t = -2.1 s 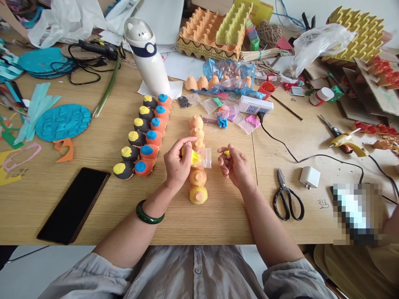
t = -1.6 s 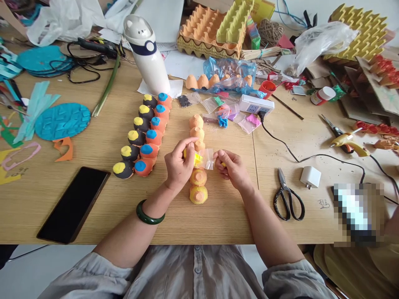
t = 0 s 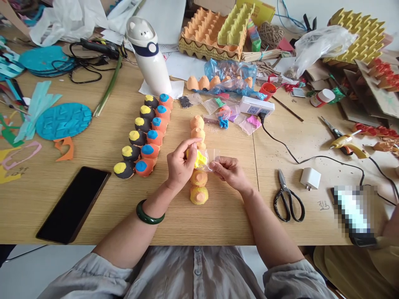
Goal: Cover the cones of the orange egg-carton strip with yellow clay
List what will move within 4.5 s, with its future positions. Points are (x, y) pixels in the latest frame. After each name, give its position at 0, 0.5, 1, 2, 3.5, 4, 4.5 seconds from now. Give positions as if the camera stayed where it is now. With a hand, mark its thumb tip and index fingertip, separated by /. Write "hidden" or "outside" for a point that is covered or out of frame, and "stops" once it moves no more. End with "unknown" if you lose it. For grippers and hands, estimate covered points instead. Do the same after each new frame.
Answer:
small clear bag of yellow clay: (204, 160) (206, 162) (211, 163) (238, 127) stops
left hand: (194, 144)/(200, 141) (196, 147)/(203, 143) (202, 147)/(208, 142) (184, 134)/(195, 136) (185, 142)/(198, 126) unknown
right hand: (208, 162)/(217, 174) (214, 157)/(218, 171) (219, 153)/(224, 168) (219, 144)/(223, 138) (184, 160)/(186, 130) (168, 152)/(171, 125) (180, 132)/(185, 123)

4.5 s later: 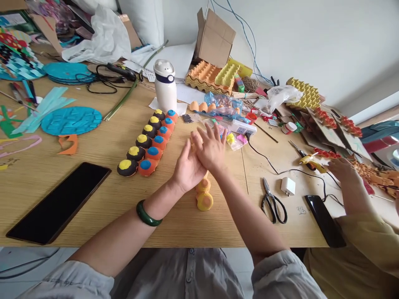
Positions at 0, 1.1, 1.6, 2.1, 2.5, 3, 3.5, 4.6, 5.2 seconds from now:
rolled piece of yellow clay: hidden (208, 153) (201, 153) (199, 152) (198, 144) (196, 149) (196, 150) (200, 148) (195, 151)
left hand: (191, 137)/(215, 138) (211, 150)/(208, 151) (211, 150)/(206, 152) (210, 150)/(205, 151) (204, 143)/(203, 148) (199, 144)/(202, 148) (196, 146)/(201, 147) (202, 146)/(204, 146) (203, 149)/(207, 145)
right hand: (188, 136)/(190, 132) (209, 156)/(207, 154) (208, 157)/(206, 158) (210, 156)/(209, 156) (212, 151)/(212, 152) (215, 149)/(213, 155) (212, 151)/(211, 152) stops

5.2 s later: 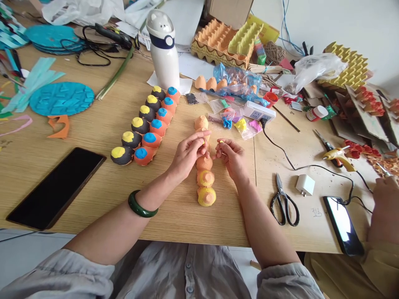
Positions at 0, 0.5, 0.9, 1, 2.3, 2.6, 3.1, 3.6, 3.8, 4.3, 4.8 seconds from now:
orange egg-carton strip: (204, 161) (204, 161) (204, 161) (204, 161) (207, 152) (207, 155) (203, 140) (200, 130) (199, 129) (196, 131) (196, 131)
rolled piece of yellow clay: (198, 140) (192, 143) (187, 146) (183, 150) hidden (194, 168) hidden hidden hidden hidden hidden
small bit of yellow clay: (221, 142) hidden hidden hidden (216, 144) (216, 145) (230, 144) (227, 150) (221, 154) (212, 158) (211, 161)
left hand: (207, 138)/(213, 133) (204, 135)/(208, 137) (196, 137)/(198, 139) (195, 143)/(196, 143) (213, 161)/(197, 171) (217, 171)/(206, 172) (215, 170)/(211, 168) (210, 156)/(208, 155) (209, 154)/(206, 151) (210, 158)/(208, 157) (211, 156)/(208, 159)
right hand: (219, 142)/(218, 142) (223, 137)/(220, 143) (221, 139)/(218, 145) (221, 139)/(217, 146) (214, 141)/(213, 144) (212, 143)/(211, 145) (228, 143)/(229, 142) (225, 151)/(226, 149) (220, 155)/(219, 154) (214, 159)/(212, 159) (212, 163)/(208, 161)

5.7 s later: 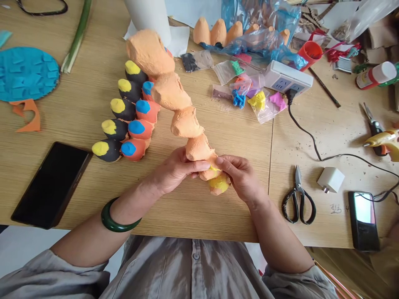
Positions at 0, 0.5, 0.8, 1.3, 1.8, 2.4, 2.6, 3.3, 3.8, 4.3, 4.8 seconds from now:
orange egg-carton strip: (186, 123) (185, 125) (186, 126) (188, 126) (198, 134) (201, 132) (203, 130) (207, 129) (211, 134) (209, 134) (206, 132)
left hand: (213, 164)/(209, 163) (213, 164)/(214, 148) (216, 167)/(213, 144) (218, 169)/(213, 145) (220, 164)/(210, 155) (222, 178)/(212, 152) (221, 179)/(212, 146) (220, 173)/(215, 146) (220, 174)/(219, 151) (223, 175)/(214, 154) (221, 173)/(216, 155)
right hand: (215, 156)/(212, 172) (212, 161)/(215, 177) (212, 161)/(216, 178) (214, 157)/(214, 176) (216, 154)/(220, 174) (214, 155)/(215, 172) (215, 153)/(218, 172) (219, 153)/(221, 171) (221, 152)/(223, 172) (215, 155)/(215, 172) (216, 154)/(218, 174)

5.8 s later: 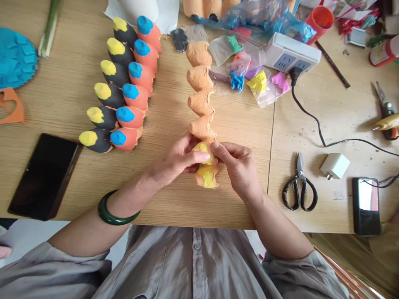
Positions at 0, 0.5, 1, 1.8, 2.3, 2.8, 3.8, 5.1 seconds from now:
orange egg-carton strip: (202, 115) (203, 117) (204, 121) (205, 117) (205, 108) (205, 106) (201, 89) (190, 91)
left hand: (214, 153)/(214, 139) (215, 151)/(213, 144) (217, 166)/(213, 144) (211, 154)/(212, 137) (214, 161)/(213, 130) (214, 160)/(215, 131) (205, 144)/(199, 138) (205, 147)/(198, 149)
right hand: (211, 140)/(216, 163) (209, 141)/(210, 161) (212, 141)/(218, 160) (213, 140)/(216, 159) (216, 139)/(218, 158) (215, 138)/(213, 155) (209, 143)/(205, 157) (214, 140)/(210, 153)

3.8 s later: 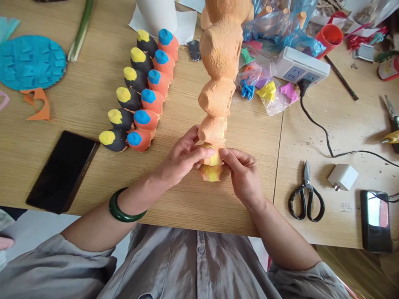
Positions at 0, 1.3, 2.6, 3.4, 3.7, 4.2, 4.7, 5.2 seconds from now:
orange egg-carton strip: (216, 98) (206, 99) (213, 101) (209, 105) (211, 104) (218, 103) stops
left hand: (216, 149)/(210, 142) (217, 152)/(208, 153) (219, 169)/(214, 167) (213, 176)/(213, 168) (219, 169)/(216, 169) (225, 156)/(220, 164) (225, 167)/(225, 162) (219, 151)/(216, 156)
right hand: (220, 148)/(214, 161) (225, 146)/(219, 158) (228, 147)/(224, 152) (225, 148)/(218, 153) (225, 149)/(219, 153) (227, 147)/(222, 152) (226, 148)/(219, 151) (230, 143)/(226, 149)

